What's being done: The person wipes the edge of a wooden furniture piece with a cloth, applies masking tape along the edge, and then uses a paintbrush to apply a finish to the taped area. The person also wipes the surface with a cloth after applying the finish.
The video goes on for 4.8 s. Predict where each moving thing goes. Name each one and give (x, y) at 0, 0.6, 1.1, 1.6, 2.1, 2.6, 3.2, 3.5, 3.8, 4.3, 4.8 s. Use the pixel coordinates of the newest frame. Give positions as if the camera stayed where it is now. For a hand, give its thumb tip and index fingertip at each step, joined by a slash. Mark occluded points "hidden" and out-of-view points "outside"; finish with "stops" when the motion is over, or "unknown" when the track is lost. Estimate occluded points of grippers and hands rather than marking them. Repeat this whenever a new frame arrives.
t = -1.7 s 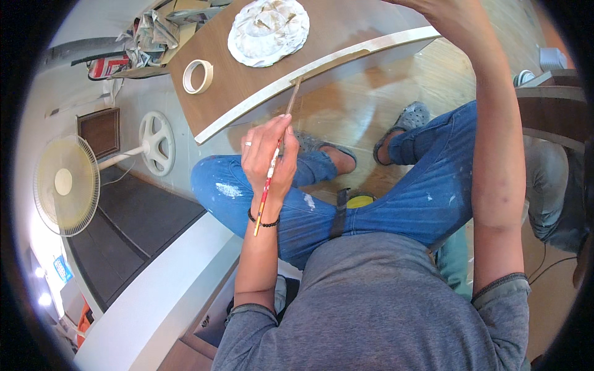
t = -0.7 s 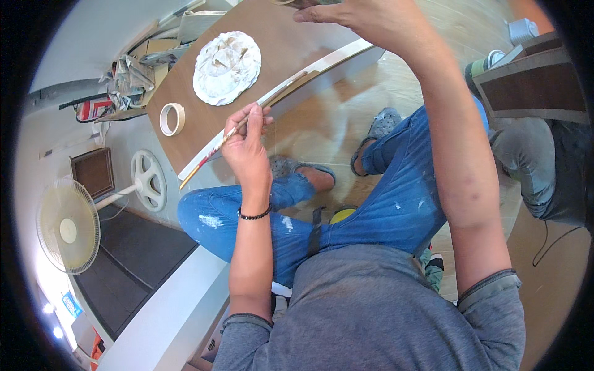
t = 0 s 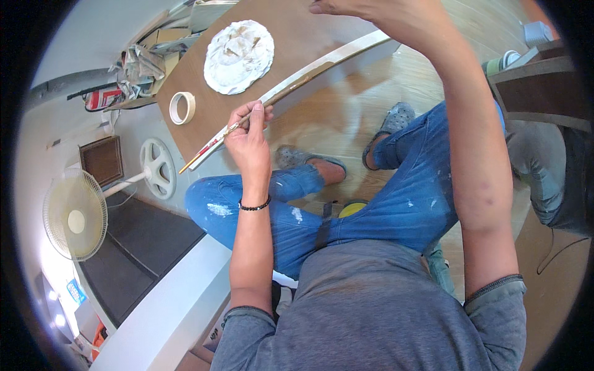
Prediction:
thin paintbrush with red and white handle: (239, 122) (200, 169) (260, 108) (230, 135) (198, 174) (226, 191) (222, 192) (231, 148) (262, 107) (249, 116) (213, 149)
left hand: (257, 104)/(259, 103) (207, 154)/(208, 150) (282, 90)/(282, 86) (247, 118)/(248, 115) (206, 161)/(207, 158) (235, 166)/(231, 159) (230, 168)/(227, 162) (244, 128)/(243, 122) (282, 89)/(284, 85) (266, 100)/(269, 97) (227, 134)/(229, 130)

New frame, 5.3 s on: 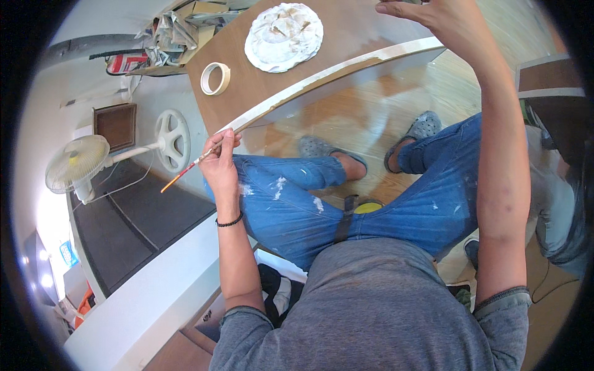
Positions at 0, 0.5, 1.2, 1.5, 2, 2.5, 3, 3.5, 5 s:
thin paintbrush with red and white handle: (212, 150) (254, 179) (260, 176) (247, 178) (264, 173) (266, 176) (260, 176) (258, 177) (277, 159)
left hand: (229, 132)/(231, 130) (263, 156)/(257, 145) (268, 152)/(265, 144) (256, 151)/(251, 144) (271, 146)/(267, 138) (270, 148)/(266, 141) (267, 148)/(262, 142) (264, 151)/(261, 145) (292, 129)/(292, 123)

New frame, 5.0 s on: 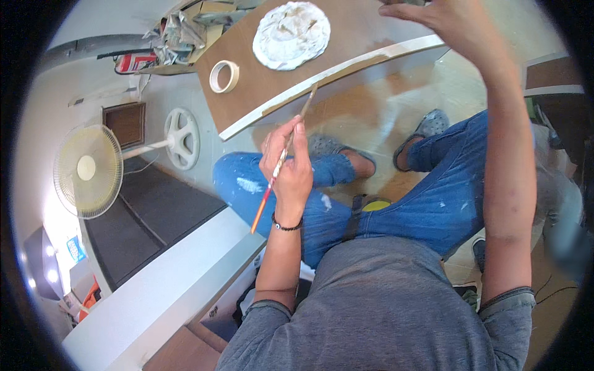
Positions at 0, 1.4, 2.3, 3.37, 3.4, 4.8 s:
thin paintbrush with red and white handle: (282, 158) (315, 180) (239, 147) (234, 184) (233, 182) (216, 193)
small metal can of brown finish: (401, 2) (344, 48) (337, 55) (508, 48) (510, 46) (519, 48)
left hand: (297, 128)/(296, 122) (321, 130)/(319, 120) (222, 155)/(236, 139) (240, 167)/(237, 164) (241, 165)/(238, 161) (220, 171)/(219, 170)
right hand: (384, 16)/outside (372, 54)/(322, 28) (347, 75)/(326, 30) (503, 61)/(506, 36) (505, 59)/(508, 35) (518, 58)/(518, 40)

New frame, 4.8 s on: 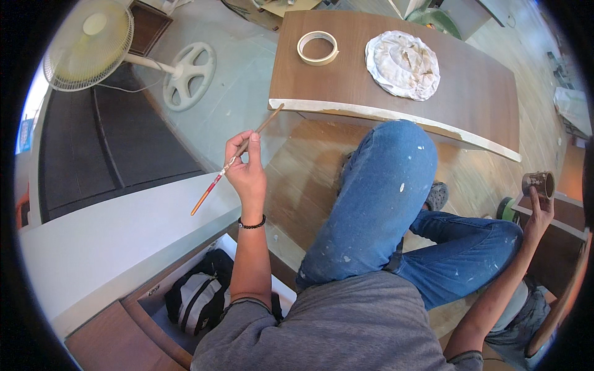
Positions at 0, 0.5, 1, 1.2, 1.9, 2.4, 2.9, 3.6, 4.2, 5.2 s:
thin paintbrush with red and white handle: (233, 159) (230, 162) (247, 163) (259, 169) (293, 180) (305, 179) (311, 183) (254, 166) (251, 166) (218, 170)
small metal can of brown finish: (538, 185) (538, 184) (538, 184) (538, 184) (537, 184) (537, 185) (537, 180) (532, 173) (530, 174) (531, 165)
left hand: (254, 136)/(250, 134) (252, 138)/(250, 137) (265, 137)/(260, 136) (276, 144)/(270, 142) (296, 156)/(298, 147) (310, 156)/(311, 146) (319, 158)/(322, 149) (274, 143)/(273, 138) (268, 144)/(267, 140) (233, 143)/(231, 135)
right hand: (534, 190)/(541, 179) (534, 191)/(539, 182) (534, 190)/(540, 180) (534, 191)/(540, 180) (532, 191)/(539, 181) (531, 190)/(539, 180) (532, 186)/(539, 175) (524, 179)/(535, 164) (521, 183)/(532, 166) (519, 172)/(529, 154)

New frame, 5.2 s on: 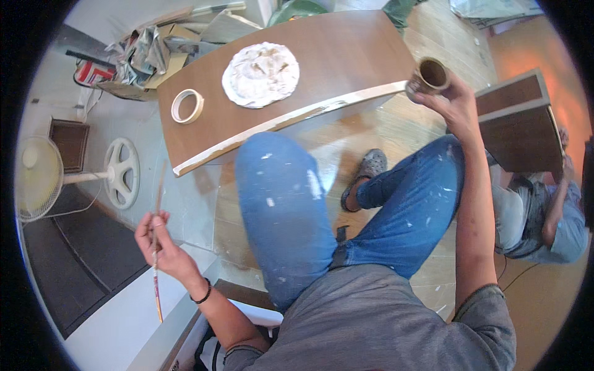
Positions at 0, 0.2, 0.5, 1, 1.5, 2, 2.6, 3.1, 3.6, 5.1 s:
thin paintbrush with red and white handle: (155, 243) (137, 252) (194, 241) (373, 180) (374, 140) (323, 84) (318, 83) (330, 101) (347, 99) (387, 82)
small metal can of brown finish: (428, 79) (432, 64) (420, 52) (396, 79) (396, 71) (401, 67) (414, 62) (458, 46) (457, 49) (459, 44)
left hand: (154, 218)/(152, 212) (131, 229)/(127, 218) (196, 225)/(183, 206) (381, 151)/(392, 141) (388, 113)/(394, 102) (315, 84)/(316, 74) (302, 87)/(314, 79) (346, 99)/(340, 92) (366, 98)/(361, 94) (406, 83)/(402, 80)
right hand: (416, 95)/(420, 70) (420, 80)/(425, 52) (414, 71)/(419, 34) (403, 89)/(398, 57) (403, 75)/(399, 53) (406, 80)/(407, 53) (417, 78)/(420, 48) (451, 59)/(459, 39) (453, 62)/(458, 42) (455, 56)/(461, 39)

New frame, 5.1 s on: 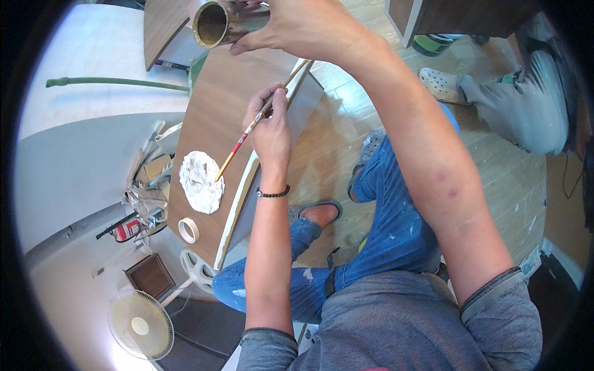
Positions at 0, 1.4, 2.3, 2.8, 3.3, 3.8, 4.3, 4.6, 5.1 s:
thin paintbrush with red and white handle: (263, 113) (259, 116) (260, 122) (248, 153) (261, 111) (254, 127) (229, 170) (240, 154) (223, 190)
left hand: (279, 91)/(279, 87) (278, 95)/(277, 89) (277, 110)/(277, 99) (262, 141)/(261, 131) (284, 89)/(283, 80) (274, 109)/(275, 101) (246, 153)/(247, 144) (258, 137)/(258, 127) (240, 173)/(238, 163)

